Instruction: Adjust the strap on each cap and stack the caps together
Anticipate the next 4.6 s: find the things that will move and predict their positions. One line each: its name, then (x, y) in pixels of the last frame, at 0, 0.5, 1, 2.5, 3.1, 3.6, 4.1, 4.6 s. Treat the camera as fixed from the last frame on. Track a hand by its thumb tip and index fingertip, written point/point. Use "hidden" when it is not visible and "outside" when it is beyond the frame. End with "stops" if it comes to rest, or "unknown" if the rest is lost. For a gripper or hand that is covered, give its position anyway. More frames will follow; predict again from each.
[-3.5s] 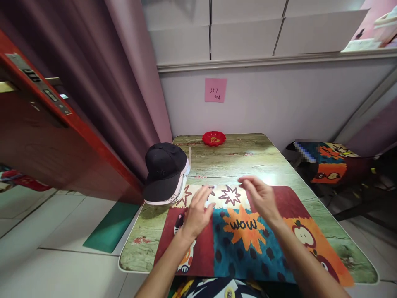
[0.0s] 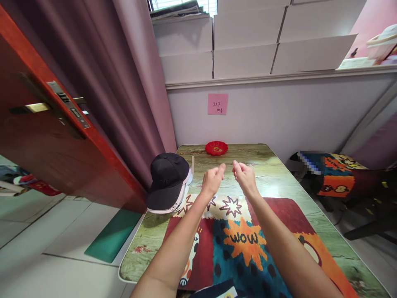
black baseball cap: (167, 180) (167, 180) (169, 177) (224, 187) (229, 180) (230, 188) (230, 189) (228, 184)
left hand: (224, 165)/(223, 181) (216, 217)/(218, 207) (179, 174)/(153, 167) (223, 182)/(205, 170) (225, 195)/(207, 178) (212, 204)/(208, 193) (226, 181)/(235, 180) (218, 183)/(219, 182)
right hand: (236, 162)/(234, 173) (239, 197)/(240, 201) (239, 199)/(240, 203) (237, 209)/(231, 204) (241, 197)/(240, 182) (251, 189)/(250, 182) (230, 195)/(237, 194) (236, 177)/(235, 176)

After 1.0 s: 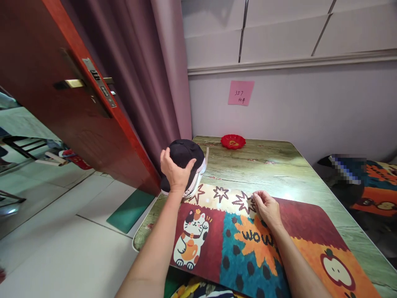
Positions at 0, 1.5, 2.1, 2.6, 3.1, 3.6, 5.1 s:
black baseball cap: (184, 161) (243, 177) (246, 173) (245, 181) (247, 182) (244, 176) (249, 176)
left hand: (193, 159)/(169, 148) (242, 172)/(222, 157) (240, 187)/(223, 167) (224, 195)/(221, 183) (242, 173)/(253, 173) (233, 175)/(235, 173) (240, 166)/(236, 162)
right hand: (255, 194)/(254, 199) (253, 203)/(245, 197) (258, 192)/(258, 177) (271, 185)/(270, 178) (246, 188)/(254, 188) (257, 169)/(254, 168) (263, 160)/(260, 160)

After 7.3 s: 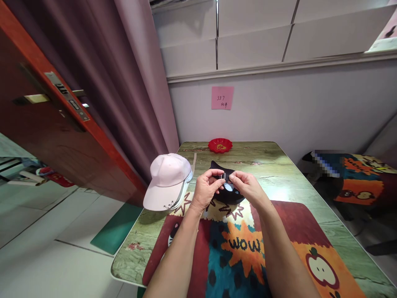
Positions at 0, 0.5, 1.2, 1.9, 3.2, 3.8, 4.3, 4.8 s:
left hand: (227, 180)/(223, 174) (227, 182)/(225, 175) (228, 183)/(226, 176) (214, 172)/(209, 177) (223, 177)/(219, 174) (214, 174)/(212, 176) (220, 178)/(215, 174) (219, 178)/(213, 179)
right hand: (228, 175)/(232, 185) (228, 176)/(232, 186) (228, 176)/(228, 185) (231, 183)/(228, 175) (219, 180)/(219, 175) (231, 181)/(228, 177) (220, 184)/(218, 177) (221, 181)/(218, 177)

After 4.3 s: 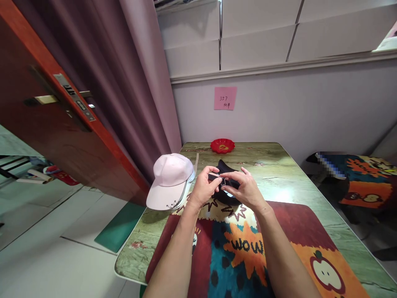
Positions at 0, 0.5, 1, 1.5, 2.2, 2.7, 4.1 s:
left hand: (223, 178)/(218, 174) (221, 178)/(215, 179) (221, 178)/(215, 179) (223, 181)/(218, 181) (221, 182)/(221, 174) (224, 183)/(221, 181) (227, 183)/(221, 179)
right hand: (223, 184)/(220, 177) (224, 181)/(221, 177) (224, 182)/(222, 177) (225, 180)/(222, 173) (224, 181)/(227, 178) (228, 176)/(226, 179) (229, 176)/(232, 180)

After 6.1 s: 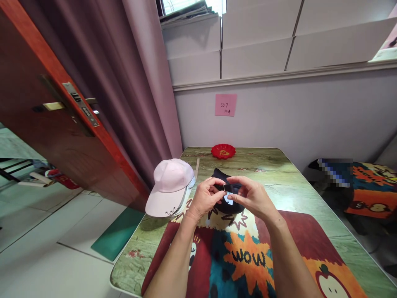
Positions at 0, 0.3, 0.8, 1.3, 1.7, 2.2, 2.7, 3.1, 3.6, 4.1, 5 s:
left hand: (226, 193)/(225, 187) (223, 193)/(225, 188) (221, 189)/(223, 182) (226, 188)/(223, 193) (228, 189)/(224, 192) (225, 188)/(221, 190) (220, 188)/(217, 189) (224, 188)/(219, 189) (225, 189)/(222, 189) (216, 188)/(214, 188) (229, 197)/(226, 190)
right hand: (228, 194)/(227, 182) (227, 192)/(225, 184) (229, 191)/(228, 185) (229, 190)/(227, 185) (229, 192)/(226, 185) (227, 191)/(224, 183) (229, 188)/(227, 187) (226, 193)/(224, 181) (226, 191)/(223, 184) (224, 191)/(224, 183) (233, 189)/(231, 193)

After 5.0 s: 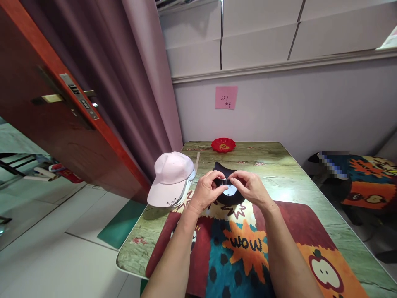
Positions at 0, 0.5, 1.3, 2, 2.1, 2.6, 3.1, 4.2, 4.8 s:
black baseball cap: (228, 185) (227, 184) (227, 183) (225, 182) (226, 182) (226, 183) (225, 183) (224, 184) (224, 198)
left hand: (227, 187)/(225, 181) (224, 184)/(227, 178) (227, 183)/(230, 177) (220, 184)/(221, 179) (220, 184)/(222, 179) (224, 184)/(222, 186) (220, 180)/(219, 183) (203, 183)/(213, 178) (193, 166)/(201, 167)
right hand: (231, 179)/(229, 183) (231, 178)/(232, 185) (230, 178)/(231, 184) (231, 177)/(236, 189) (232, 177)/(238, 189) (225, 182)/(229, 189) (232, 179)/(235, 186) (248, 185)/(237, 177) (241, 175)/(237, 171)

